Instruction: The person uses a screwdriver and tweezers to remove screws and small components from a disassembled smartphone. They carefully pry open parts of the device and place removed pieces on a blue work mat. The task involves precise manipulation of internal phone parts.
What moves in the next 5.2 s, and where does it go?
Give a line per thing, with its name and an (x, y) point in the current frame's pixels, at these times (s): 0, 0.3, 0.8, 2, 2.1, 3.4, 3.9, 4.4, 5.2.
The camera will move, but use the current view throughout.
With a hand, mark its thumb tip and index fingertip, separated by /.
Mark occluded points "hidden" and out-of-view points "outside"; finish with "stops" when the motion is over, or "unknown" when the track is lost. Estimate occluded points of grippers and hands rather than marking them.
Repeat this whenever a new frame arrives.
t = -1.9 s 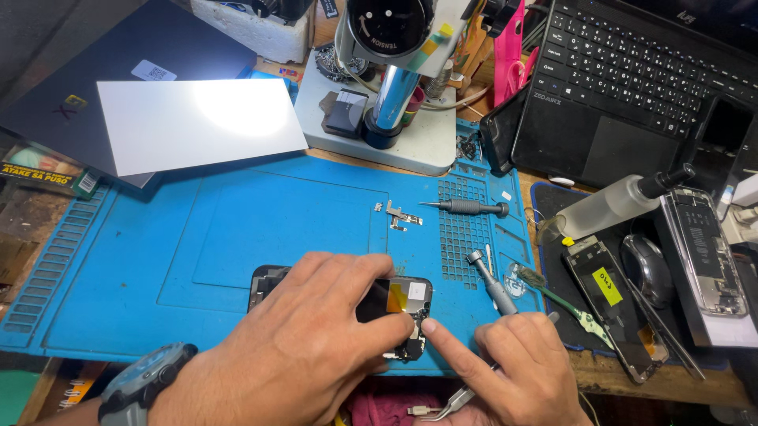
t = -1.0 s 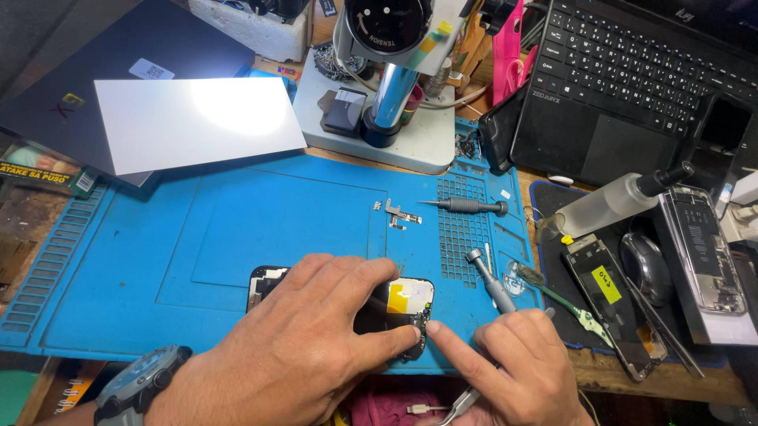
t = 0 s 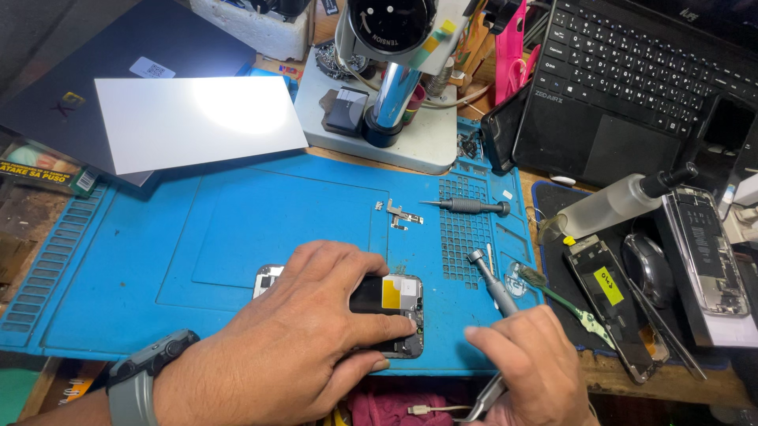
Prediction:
curved metal tweezers: (488, 395) (488, 355) (471, 318) (469, 341) (469, 340) (478, 336) (480, 334) (508, 403) (442, 336)
small black flex cable component: (412, 333) (412, 333) hidden hidden hidden hidden (393, 286) (399, 296) (413, 294)
left hand: (379, 372)/(409, 337) (377, 370)/(409, 331) (383, 370)/(412, 338) (381, 365)/(409, 333) (371, 369)/(409, 338) (412, 361)/(406, 330) (392, 315)/(382, 288) (387, 307)/(397, 293) (387, 282)/(395, 295)
right hand: (454, 394)/(478, 325) (489, 360)/(511, 334) (467, 321)/(484, 309) (452, 345)/(475, 324) (451, 345)/(474, 324) (457, 338)/(488, 320) (462, 333)/(489, 318) (449, 379)/(495, 327) (401, 319)/(421, 277)

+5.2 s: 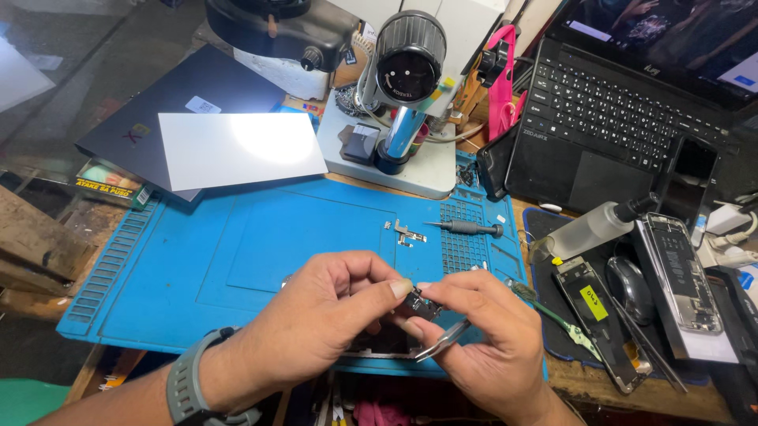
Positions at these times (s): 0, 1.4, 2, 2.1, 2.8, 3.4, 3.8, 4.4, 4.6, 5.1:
phone screen assembly with amber tape: (367, 336) (367, 336) (367, 336) (367, 336) (367, 336) (367, 336) (367, 336) (367, 336) (344, 314) (348, 312)
curved metal tweezers: (447, 340) (459, 304) (451, 301) (451, 300) (447, 298) (437, 274) (436, 273) (481, 276) (479, 298) (469, 320)
small black flex cable component: (420, 303) (402, 297) (398, 294) (398, 293) (394, 291) (361, 259) (363, 261) (398, 304) (410, 319) (417, 314)
left hand: (399, 291)/(405, 305) (387, 300)/(391, 293) (384, 301)/(389, 293) (383, 297)/(389, 292) (381, 298)/(384, 293) (350, 261)/(354, 256) (350, 263)/(355, 258) (388, 332)/(390, 318) (408, 368)/(406, 349) (419, 356)/(413, 339)
right hand: (410, 326)/(428, 288) (457, 304)/(476, 290) (445, 304)/(461, 288) (443, 303)/(459, 287) (443, 302)/(457, 286) (434, 282)/(448, 268) (432, 281)/(444, 266) (475, 280)/(492, 264) (475, 302)/(490, 285) (468, 323)/(482, 307)

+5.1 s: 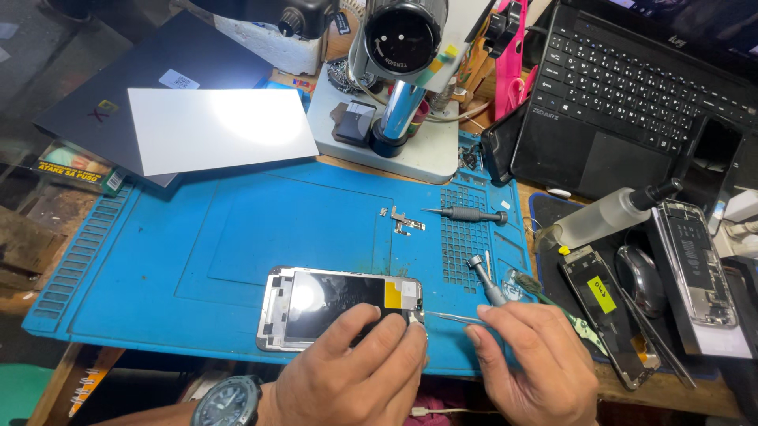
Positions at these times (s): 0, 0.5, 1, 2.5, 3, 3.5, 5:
curved metal tweezers: (471, 321) (474, 341) (450, 355) (444, 378) (455, 380) (457, 390) (502, 359)
left hand: (417, 363)/(410, 344) (410, 373)/(413, 312) (408, 353)/(412, 306) (394, 359)/(411, 314) (392, 353)/(408, 309) (385, 355)/(407, 312) (383, 363)/(409, 320)
right hand: (470, 323)/(486, 307) (464, 342)/(481, 327) (444, 363)/(460, 332) (444, 355)/(427, 324) (449, 362)/(436, 329) (444, 372)/(427, 340) (497, 356)/(503, 330)

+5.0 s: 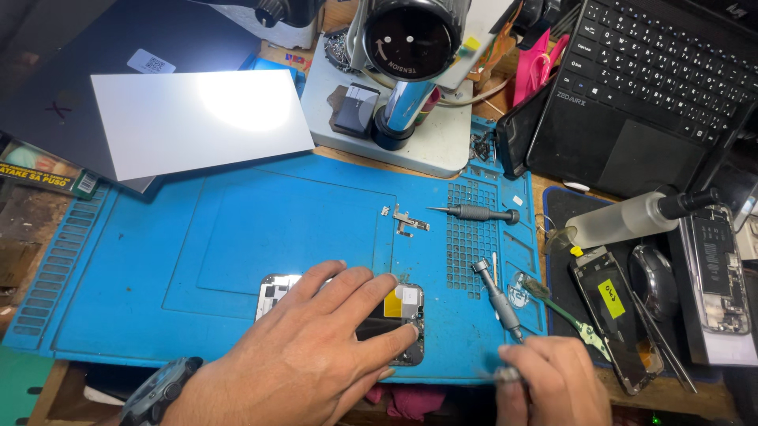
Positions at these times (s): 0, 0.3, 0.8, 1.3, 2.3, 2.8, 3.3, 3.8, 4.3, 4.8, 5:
curved metal tweezers: (505, 375) (519, 316) (530, 296) (540, 303) (568, 324) stops
gray screwdriver with silver cap: (502, 306) (502, 306) (502, 306) (491, 302) (488, 324) (503, 320) stops
left hand: (380, 380)/(409, 337) (377, 381)/(403, 341) (378, 405)/(400, 342) (385, 388)/(403, 351) (378, 395)/(402, 349) (392, 393)/(399, 352) (394, 391)/(403, 347) (395, 393)/(404, 347) (389, 397)/(405, 346) (394, 371)/(406, 345) (392, 372)/(405, 344)
right hand: (498, 365)/(506, 340) (522, 336)/(530, 298) (537, 310)/(538, 271) (487, 315)/(495, 276) (495, 332)/(504, 301) (636, 309)/(649, 295) (756, 353)/outside (690, 353)/(714, 350) (626, 332)/(641, 307) (717, 331)/(728, 323) (732, 348)/(742, 339)

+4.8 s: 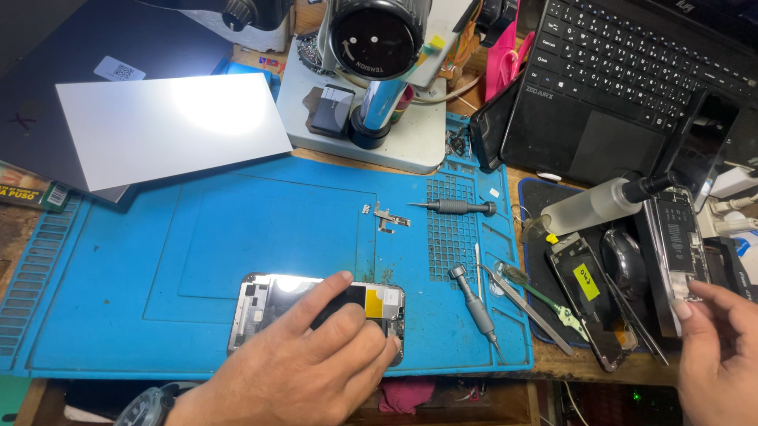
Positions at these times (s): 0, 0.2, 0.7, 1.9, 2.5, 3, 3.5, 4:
phone screen with yellow-green sticker: (591, 302) (591, 302) (591, 302) (586, 302) (651, 294) (621, 242) (603, 254) (603, 254)
black screwdriver with yellow cap: hidden hidden hidden hidden (578, 267) (578, 262) (633, 296) (503, 324)
left hand: (375, 370)/(386, 343) (374, 371)/(385, 342) (375, 374)/(388, 340) (375, 374)/(388, 340) (376, 371)/(388, 340) (376, 385)/(386, 342) (379, 392)/(385, 344) (381, 383)/(384, 346)
right hand: (686, 311)/(695, 303) (701, 327)/(710, 318) (622, 344)/(649, 320) (569, 331)/(595, 294) (617, 317)/(678, 293) (589, 266)/(609, 253) (613, 284)/(620, 272) (497, 330)/(552, 311)

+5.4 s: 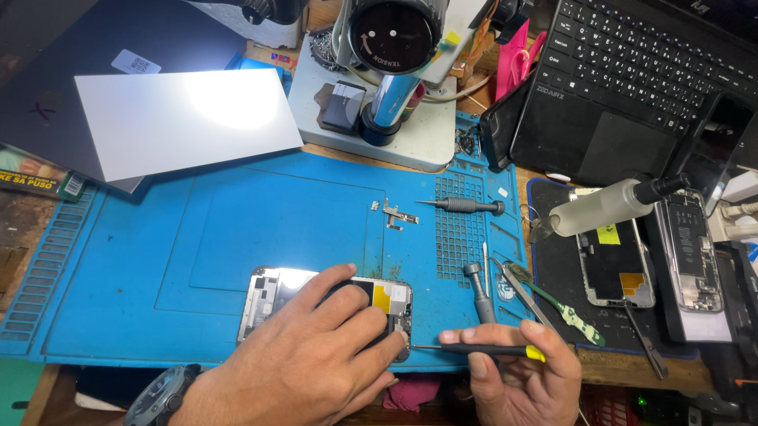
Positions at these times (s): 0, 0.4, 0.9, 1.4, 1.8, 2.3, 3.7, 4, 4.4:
black screwdriver with yellow cap: (483, 349) (486, 339) (476, 341) (475, 344) (475, 345) (474, 345) (467, 360) stops
right hand: (484, 357)/(531, 318) (491, 343)/(544, 306) (481, 344)/(534, 307) (479, 350)/(531, 313) (480, 350)/(531, 313) (480, 353)/(529, 313) (467, 368)/(519, 323) (472, 366)/(527, 324) (467, 370)/(520, 326)

